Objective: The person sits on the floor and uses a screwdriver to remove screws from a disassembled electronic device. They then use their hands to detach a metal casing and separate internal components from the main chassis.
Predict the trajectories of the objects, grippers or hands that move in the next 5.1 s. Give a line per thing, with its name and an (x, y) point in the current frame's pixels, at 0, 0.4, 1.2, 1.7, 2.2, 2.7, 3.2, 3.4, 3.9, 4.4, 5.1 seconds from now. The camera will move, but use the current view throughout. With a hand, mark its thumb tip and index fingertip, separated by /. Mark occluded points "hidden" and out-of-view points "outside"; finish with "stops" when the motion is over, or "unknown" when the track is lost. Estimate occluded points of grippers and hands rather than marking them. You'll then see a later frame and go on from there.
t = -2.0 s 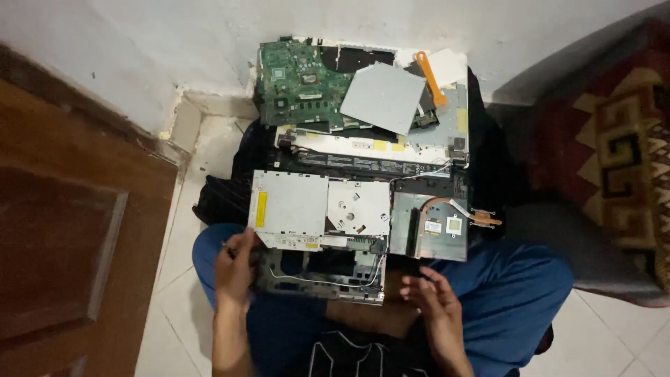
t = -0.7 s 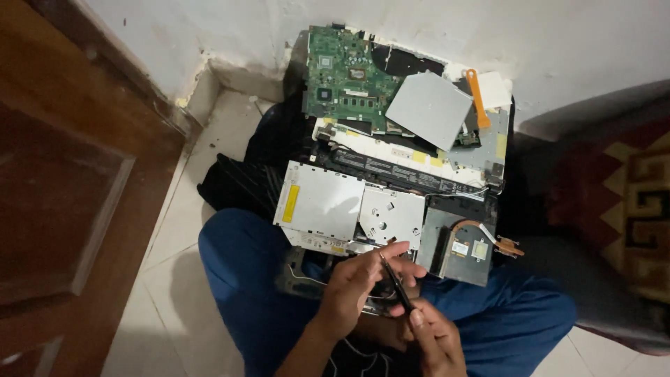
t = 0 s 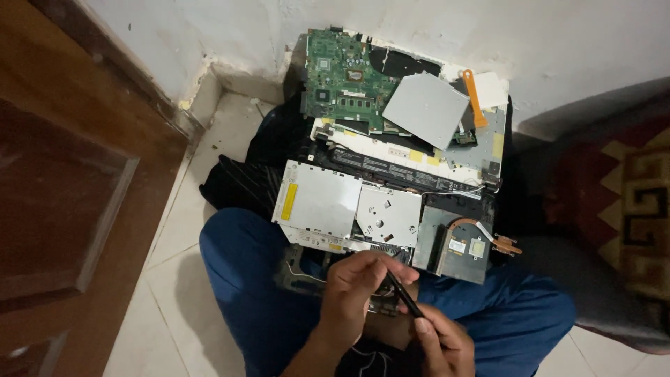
black precision screwdriver: (405, 296) (413, 294) (425, 187) (416, 188) (406, 184) (407, 183) (399, 184) (401, 186) (395, 181) (431, 198) (427, 195)
left hand: (382, 263)/(404, 271) (391, 261)/(416, 273) (397, 226)/(371, 183) (394, 222)/(371, 182) (393, 224)/(371, 182) (391, 223)/(371, 181) (393, 228)/(369, 179) stops
right hand: (418, 316)/(401, 307) (432, 312)/(406, 309) (422, 195)/(418, 184) (419, 197)/(416, 185) (413, 196)/(408, 183) (421, 189)/(401, 175) (397, 196)/(404, 196) (399, 195)/(411, 188) (402, 186)/(393, 183) (432, 207)/(439, 192) (437, 202)/(432, 185)

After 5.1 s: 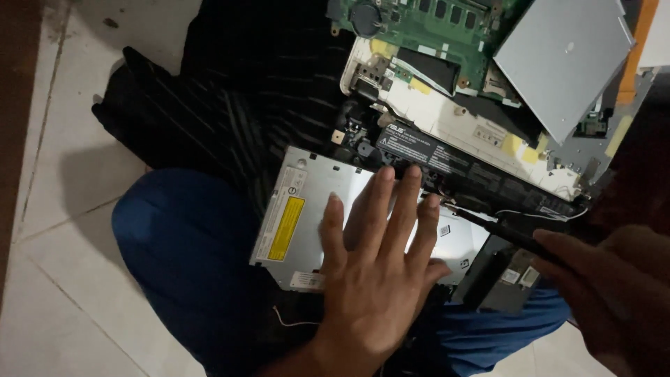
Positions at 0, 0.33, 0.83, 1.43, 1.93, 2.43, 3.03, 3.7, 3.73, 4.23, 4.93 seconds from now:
black precision screwdriver: (527, 243) (526, 243) (529, 246) (525, 248) (513, 241) (490, 237) (501, 236) (492, 226) (491, 226) hidden hidden
left hand: (448, 271)/(436, 197) (447, 270)/(436, 198) (446, 270)/(436, 199) (445, 270)/(436, 197) (446, 268)/(435, 198) (445, 270)/(433, 198) (476, 238)/(497, 233) (509, 238)/(507, 219) (517, 245)/(510, 223) (506, 222)/(495, 208) (519, 221)/(495, 210)
right hand: (543, 263)/(540, 231) (536, 265)/(537, 236) (537, 268)/(539, 243) (531, 266)/(534, 248) (523, 253)/(521, 244) (533, 292)/(500, 228) (497, 254)/(497, 218) (527, 232)/(524, 195) (522, 232)/(526, 190) (539, 299)/(518, 219) (572, 322)/(548, 233)

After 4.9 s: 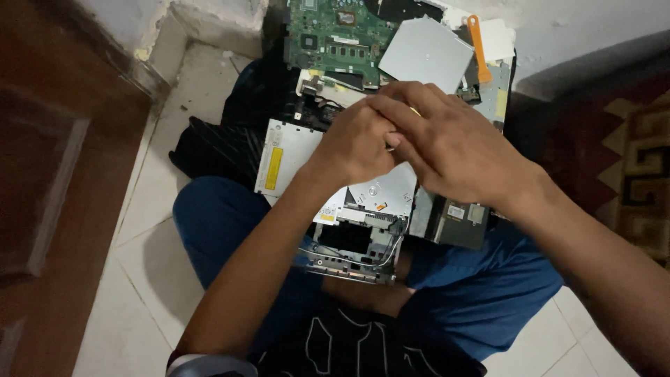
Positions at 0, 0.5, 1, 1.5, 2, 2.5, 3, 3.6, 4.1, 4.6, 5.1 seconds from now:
black precision screwdriver: hidden (400, 139) (392, 135) (382, 138) (389, 139) (393, 145) (396, 138) (420, 143) (459, 228) (459, 246) (431, 222)
left hand: (410, 143)/(397, 143) (404, 147)/(396, 157) (400, 142)/(409, 140) (387, 150)/(405, 137) (404, 157)/(406, 144) (406, 163)/(401, 147) (398, 148)/(404, 140) (401, 154)/(409, 138) (393, 146)/(404, 139) (381, 219)/(386, 165) (365, 198)/(381, 165)
right hand: (389, 138)/(367, 102) (410, 144)/(407, 116) (411, 137)/(413, 124) (419, 155)/(383, 128) (411, 144)/(415, 141) (402, 149)/(424, 155) (406, 145)/(396, 138) (424, 154)/(411, 136) (479, 246)/(478, 231) (463, 256)/(462, 245) (437, 232)/(435, 224)

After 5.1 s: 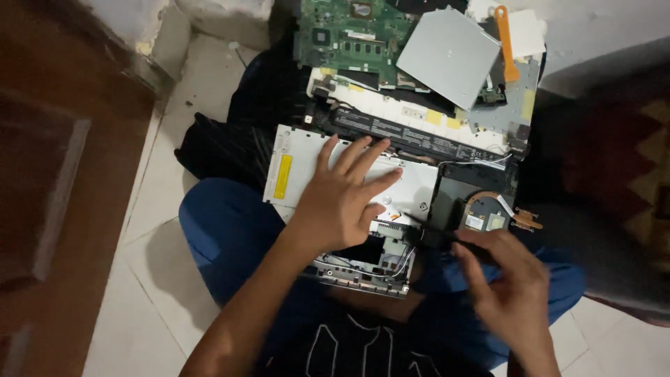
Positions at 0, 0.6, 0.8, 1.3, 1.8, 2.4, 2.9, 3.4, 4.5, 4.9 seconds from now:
black precision screwdriver: (452, 238) (425, 212) (423, 216) (429, 213) (425, 211) (423, 207) (400, 190) hidden hidden (395, 193)
left hand: (381, 208)/(399, 173) (382, 211)/(388, 161) (389, 214)/(387, 164) (385, 210)/(391, 162) (389, 210)/(392, 160) (385, 210)/(392, 164) (383, 214)/(393, 165) (392, 201)/(406, 192) (398, 199)/(375, 204) (407, 204)/(409, 183)
right hand: (458, 248)/(456, 239) (440, 234)/(438, 221) (440, 239)/(439, 226) (446, 223)/(442, 218) (443, 223)/(438, 218) (432, 220)/(429, 209) (428, 208)/(431, 217) (435, 213)/(382, 187) (404, 205)/(376, 178) (402, 213)/(391, 174)

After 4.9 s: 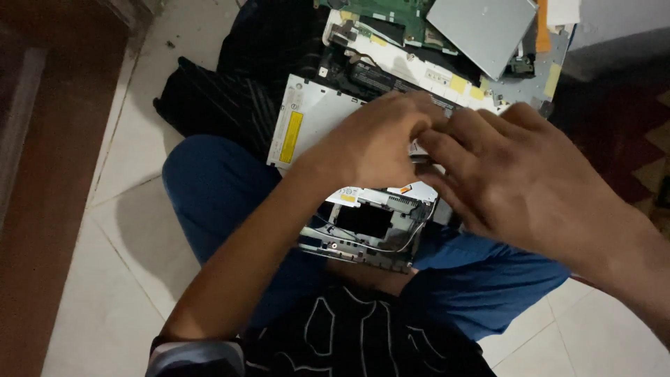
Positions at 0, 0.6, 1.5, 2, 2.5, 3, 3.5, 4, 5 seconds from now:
black precision screwdriver: (423, 159) (511, 218) (467, 281) (459, 288) (526, 264) (513, 262) (512, 267) (517, 271) (494, 303)
left hand: (431, 173)/(435, 150) (396, 159)/(411, 118) (406, 145)/(430, 131) (420, 131)/(417, 132) (413, 133)/(411, 134) (418, 133)/(423, 121) (428, 130)/(408, 89) (418, 133)/(410, 96) (361, 144)/(367, 131)
right hand: (432, 181)/(426, 137) (500, 227)/(499, 210) (457, 288)/(456, 273) (450, 295)/(449, 278) (531, 276)/(532, 273) (516, 270)/(518, 268) (516, 271)/(518, 268) (515, 276)/(517, 275) (496, 312)/(499, 314)

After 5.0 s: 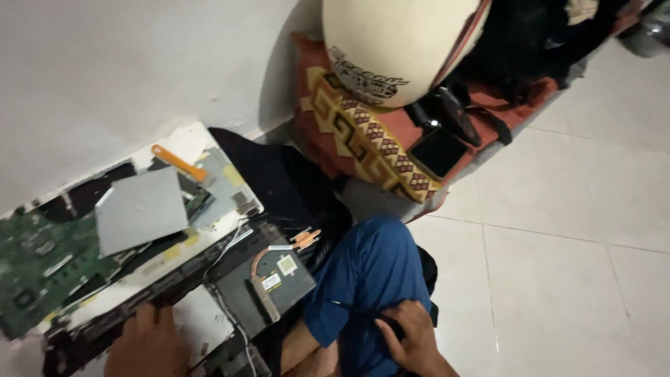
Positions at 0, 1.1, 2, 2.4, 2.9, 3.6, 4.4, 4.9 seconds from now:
black precision screwdriver: (372, 315) (363, 302) (364, 303) (368, 299) (524, 303) (388, 278) (379, 276) (378, 277)
left hand: (169, 341)/(168, 327) (164, 335)/(167, 329) (157, 334)/(162, 332) (156, 331)/(159, 327) (177, 324)/(164, 320) (172, 330)/(165, 323) (180, 315)/(162, 310) (184, 317)/(166, 309)
right hand: (378, 321)/(384, 317) (368, 306)/(373, 305) (367, 308)/(374, 306) (381, 306)/(384, 307) (494, 299)/(470, 302) (393, 292)/(386, 291) (387, 295)/(384, 289) (384, 294)/(383, 288)

